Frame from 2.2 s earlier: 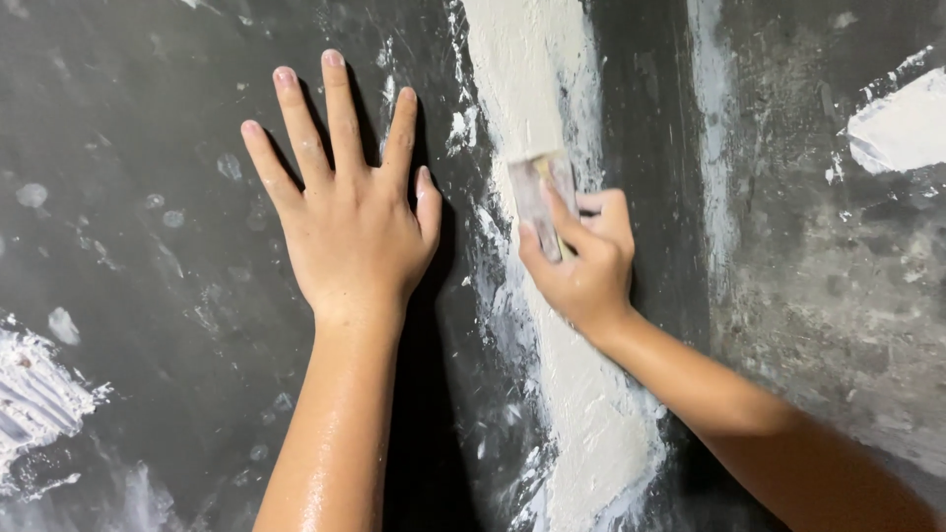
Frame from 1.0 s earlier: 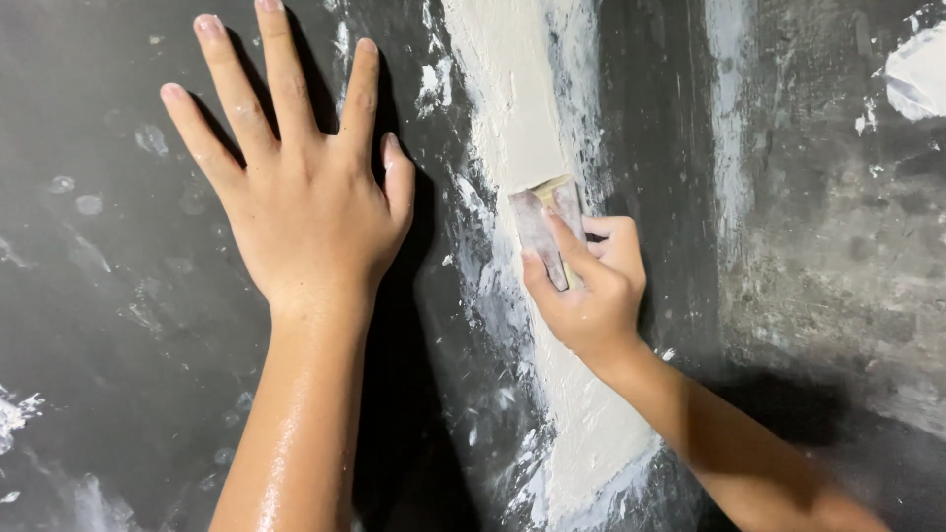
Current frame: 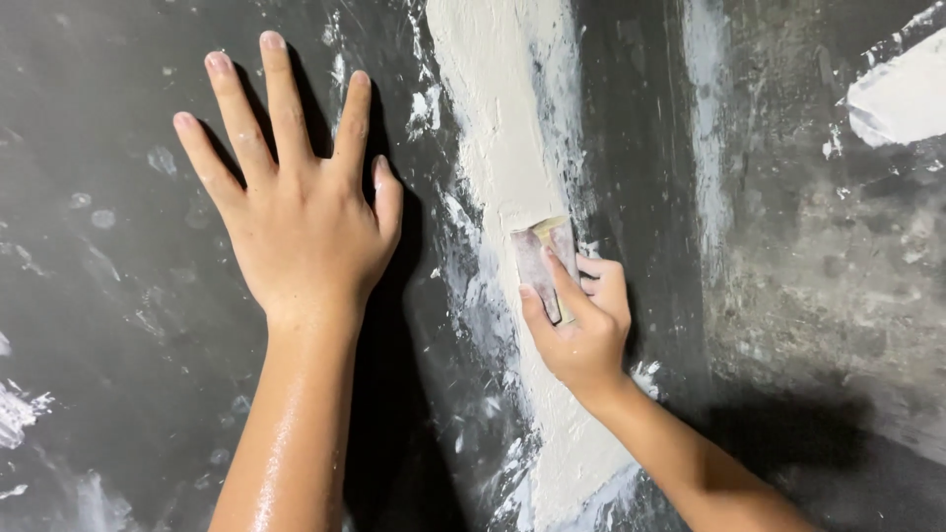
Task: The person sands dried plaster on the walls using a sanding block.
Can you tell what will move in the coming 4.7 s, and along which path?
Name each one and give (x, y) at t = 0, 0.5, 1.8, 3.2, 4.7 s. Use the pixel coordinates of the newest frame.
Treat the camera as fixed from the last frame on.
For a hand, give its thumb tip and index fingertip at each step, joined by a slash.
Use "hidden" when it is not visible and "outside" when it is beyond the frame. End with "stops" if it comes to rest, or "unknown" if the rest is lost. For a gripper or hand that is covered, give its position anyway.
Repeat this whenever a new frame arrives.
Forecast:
sandpaper-wrapped sanding block: (547, 269) (545, 245) (568, 304) (586, 359) (593, 422)
left hand: (373, 158)/(354, 89) (371, 160)/(354, 89) (379, 172)/(358, 97) (474, 402)/(457, 350) (468, 422)/(447, 367)
right hand: (530, 294)/(552, 255) (526, 270)/(547, 229) (547, 334)/(569, 299) (569, 379)/(588, 346) (573, 441)/(600, 414)

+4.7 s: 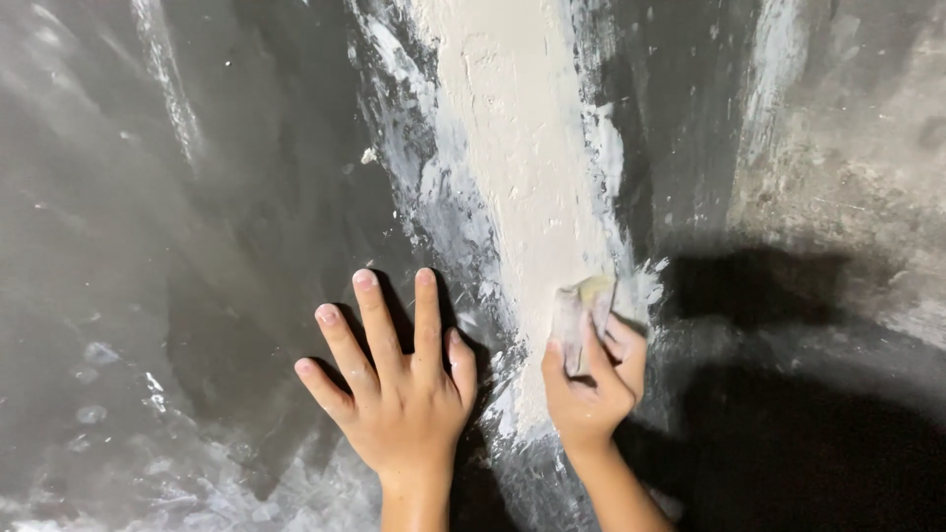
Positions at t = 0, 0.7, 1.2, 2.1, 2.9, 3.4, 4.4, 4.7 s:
sandpaper-wrapped sanding block: (582, 324) (599, 323) (593, 306) (585, 315) (598, 304) (572, 331) (578, 350) (563, 347)
left hand: (444, 331)/(417, 274) (438, 332)/(411, 271) (437, 335)/(412, 276) (437, 335)/(414, 273) (433, 335)/(408, 273) (418, 341)/(394, 280) (424, 341)/(402, 281) (431, 340)/(404, 280)
right hand: (559, 343)/(590, 316) (568, 347)/(595, 318) (569, 330)/(601, 301) (562, 337)/(591, 310) (568, 327)/(597, 297) (547, 341)/(577, 319) (556, 360)/(581, 338) (546, 364)/(570, 336)

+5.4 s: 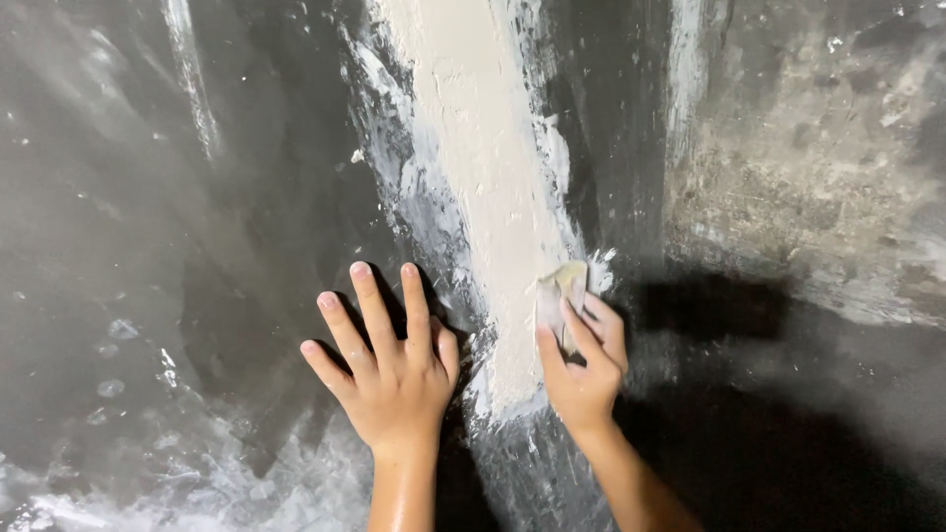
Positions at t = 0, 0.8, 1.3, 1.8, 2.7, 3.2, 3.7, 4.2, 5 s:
sandpaper-wrapped sanding block: (562, 307) (548, 365) (563, 341) (568, 305) (560, 299) (556, 297) (553, 302) (582, 283) (560, 291)
right hand: (538, 337)/(558, 309) (530, 385)/(546, 358) (541, 366)/(559, 339) (548, 333)/(567, 306) (540, 323)/(564, 297) (539, 321)/(557, 295) (537, 323)/(557, 299) (550, 300)/(576, 286) (542, 311)/(557, 301)

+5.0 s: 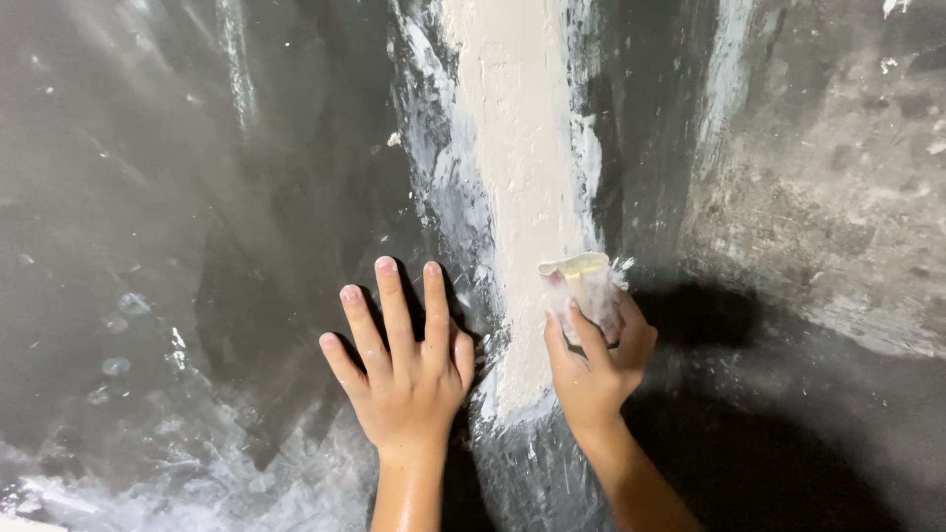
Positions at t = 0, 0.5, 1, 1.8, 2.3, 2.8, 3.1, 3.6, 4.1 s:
sandpaper-wrapped sanding block: (579, 297) (570, 299) (571, 298) (595, 297) (589, 288) (590, 305) (569, 327) (600, 368) (631, 408)
left hand: (446, 320)/(426, 262) (448, 320)/(428, 260) (450, 319)/(429, 260) (458, 317)/(435, 258) (463, 314)/(441, 255) (462, 316)/(441, 259) (460, 318)/(438, 261) (456, 319)/(435, 263) (443, 331)/(410, 279)
right hand: (558, 316)/(576, 307) (555, 317)/(578, 301) (551, 317)/(576, 300) (571, 320)/(596, 296) (569, 310)/(593, 289) (566, 324)/(586, 304) (555, 349)/(572, 329) (630, 361)/(605, 340) (671, 394)/(631, 381)

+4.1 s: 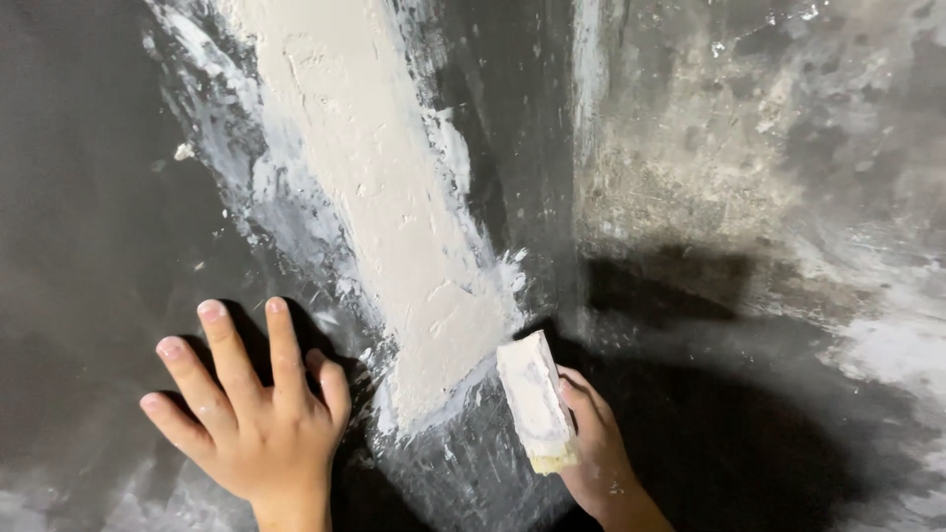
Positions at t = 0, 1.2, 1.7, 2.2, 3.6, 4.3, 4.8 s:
sandpaper-wrapped sanding block: (537, 400) (643, 424) (714, 402) (765, 396) (838, 92) outside outside
right hand: (571, 382)/(537, 372) (678, 424)/(658, 396) (756, 419)/(733, 391) (824, 408)/(812, 389) (820, 133)/(882, 64) (742, 38)/outside outside

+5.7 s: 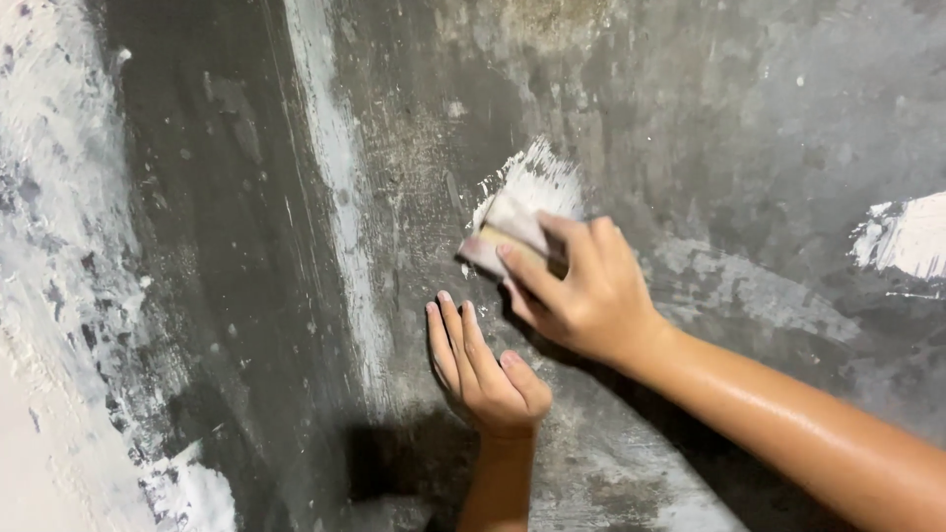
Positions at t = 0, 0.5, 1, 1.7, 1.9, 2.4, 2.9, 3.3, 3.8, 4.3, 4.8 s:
sandpaper-wrapped sanding block: (511, 245) (512, 232) (526, 195) (526, 212) (512, 256) (524, 240) (553, 177) (548, 175) (530, 254) (531, 260) (530, 198)
right hand: (522, 260)/(519, 225) (515, 274)/(507, 237) (523, 238)/(522, 201) (520, 266)/(514, 222) (525, 278)/(518, 240) (527, 288)/(522, 250) (548, 221)/(557, 186) (547, 220)/(548, 178) (541, 271)/(541, 238) (541, 300)/(537, 264) (526, 257)/(526, 218)

